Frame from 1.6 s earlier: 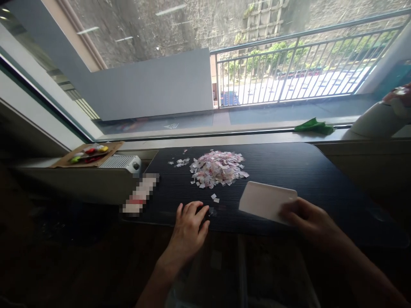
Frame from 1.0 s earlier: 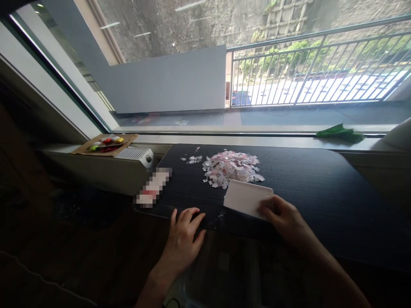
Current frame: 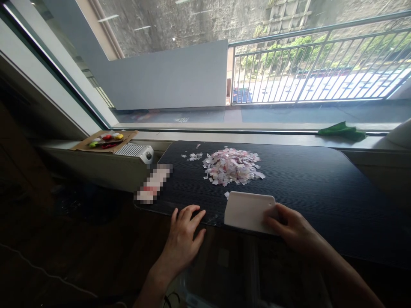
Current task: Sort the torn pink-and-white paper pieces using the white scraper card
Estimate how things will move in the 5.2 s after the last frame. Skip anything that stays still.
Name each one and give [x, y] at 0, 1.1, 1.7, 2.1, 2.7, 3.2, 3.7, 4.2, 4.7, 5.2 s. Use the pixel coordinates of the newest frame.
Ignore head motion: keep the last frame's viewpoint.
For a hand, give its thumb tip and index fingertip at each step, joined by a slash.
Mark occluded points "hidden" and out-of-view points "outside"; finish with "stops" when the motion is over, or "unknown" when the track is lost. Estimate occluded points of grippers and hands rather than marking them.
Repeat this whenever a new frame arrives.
white scraper card: [250, 212] [321, 215] [320, 215] [324, 228] [305, 198] [267, 189] [263, 197] [272, 197] [281, 197] [277, 199]
small cluster of torn paper scraps: [227, 195] [286, 226] [293, 230] [297, 243] hidden hidden hidden hidden hidden hidden
clump of pink-and-white paper scraps: hidden hidden hidden hidden hidden [239, 190] [232, 195] stops
left hand: [198, 228]/[206, 212] [198, 227]/[205, 212] [199, 227]/[204, 212] [200, 226]/[203, 212] [197, 226]/[203, 213] [199, 225]/[205, 213] [203, 203]/[210, 199] [204, 199]/[209, 196] stops
right hand: [267, 219]/[266, 221] [335, 225]/[335, 227] [343, 228]/[341, 230] [350, 243]/[347, 244] [321, 209]/[318, 209] [276, 199]/[271, 195] [278, 206]/[274, 204] unknown

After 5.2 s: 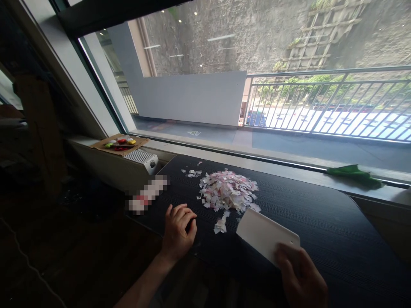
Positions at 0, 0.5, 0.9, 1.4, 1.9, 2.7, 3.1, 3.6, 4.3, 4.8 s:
white scraper card: [267, 238] [261, 242] [268, 242] [275, 248] [282, 253] [299, 257] [298, 245] [319, 253] [313, 285] [320, 290]
small cluster of torn paper scraps: hidden hidden [232, 235] [239, 241] [246, 243] [257, 249] [261, 249] [278, 259] [274, 287] outside
left hand: [192, 220]/[197, 218] [193, 219]/[198, 219] [193, 219]/[198, 219] [193, 219]/[197, 218] [193, 219]/[197, 218] [193, 219]/[196, 218] [194, 223]/[198, 221] [187, 257]/[193, 244] stops
right hand: [283, 250]/[280, 249] [271, 251]/[268, 251] [278, 254]/[276, 253] [291, 259]/[290, 262] [304, 268]/[300, 269] [322, 272]/[317, 275] [311, 260]/[307, 260] [338, 276]/[334, 276] outside/[338, 307] outside

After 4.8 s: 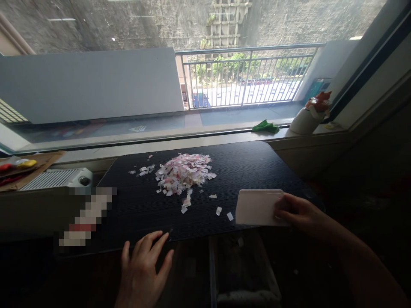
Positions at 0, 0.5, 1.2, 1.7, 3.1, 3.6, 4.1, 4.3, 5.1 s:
white scraper card: [259, 207] [232, 190] [235, 204] [242, 211] hidden hidden [218, 190] [220, 190] [215, 192]
left hand: [165, 251]/[168, 235] [164, 251]/[168, 235] [164, 251]/[168, 237] [165, 251]/[168, 236] [161, 211]/[165, 207] stops
right hand: [271, 209]/[273, 209] [243, 191]/[246, 192] [250, 206]/[251, 206] [256, 212]/[258, 212] unknown

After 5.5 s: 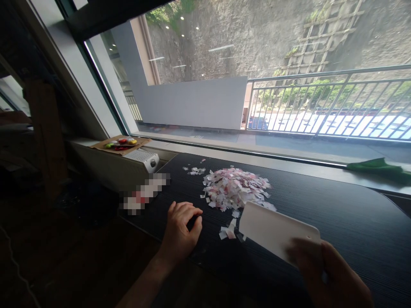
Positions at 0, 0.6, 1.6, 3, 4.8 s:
white scraper card: [279, 234] [266, 235] [282, 237] [289, 233] [313, 244]
left hand: [197, 217]/[202, 215] [198, 217]/[202, 215] [197, 216]/[202, 215] [219, 235]/[230, 227] [208, 217]/[213, 208]
right hand: [292, 248]/[291, 244] [287, 252]/[279, 246] [296, 252]/[291, 245] [311, 247]/[307, 246] [325, 259]/[323, 256]

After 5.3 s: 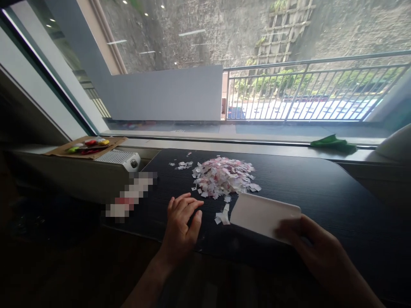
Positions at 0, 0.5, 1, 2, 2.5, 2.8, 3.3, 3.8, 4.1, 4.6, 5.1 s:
white scraper card: [265, 218] [254, 222] [264, 235] hidden hidden hidden [265, 239] [264, 229] [274, 243] [256, 233] [243, 231]
left hand: [198, 212]/[205, 205] [196, 211]/[204, 205] [197, 211]/[204, 206] [197, 211]/[204, 205] [197, 211]/[204, 205] [197, 211]/[203, 206] [197, 211]/[204, 205] [197, 211]/[203, 206] [197, 211]/[204, 206] [199, 217]/[204, 215] [190, 227]/[197, 223]
right hand: [281, 228]/[279, 229] [274, 233]/[271, 236] [282, 242]/[279, 243] unknown

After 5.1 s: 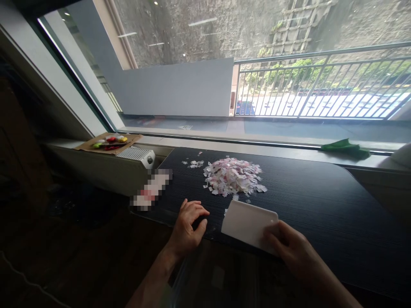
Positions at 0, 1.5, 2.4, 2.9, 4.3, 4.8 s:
white scraper card: [249, 226] [304, 217] [278, 215] [281, 218] [299, 226] [292, 223]
clump of pink-and-white paper scraps: [227, 210] [227, 210] [227, 210] [248, 222] [264, 222] [273, 233]
left hand: [203, 219]/[209, 217] [203, 220]/[209, 216] [204, 236]/[213, 221] [204, 240]/[213, 221] stops
right hand: [265, 231]/[266, 238] [312, 233]/[311, 233] [292, 226]/[291, 229] [296, 230]/[295, 232] [323, 242]/[321, 244] [312, 236]/[313, 240]

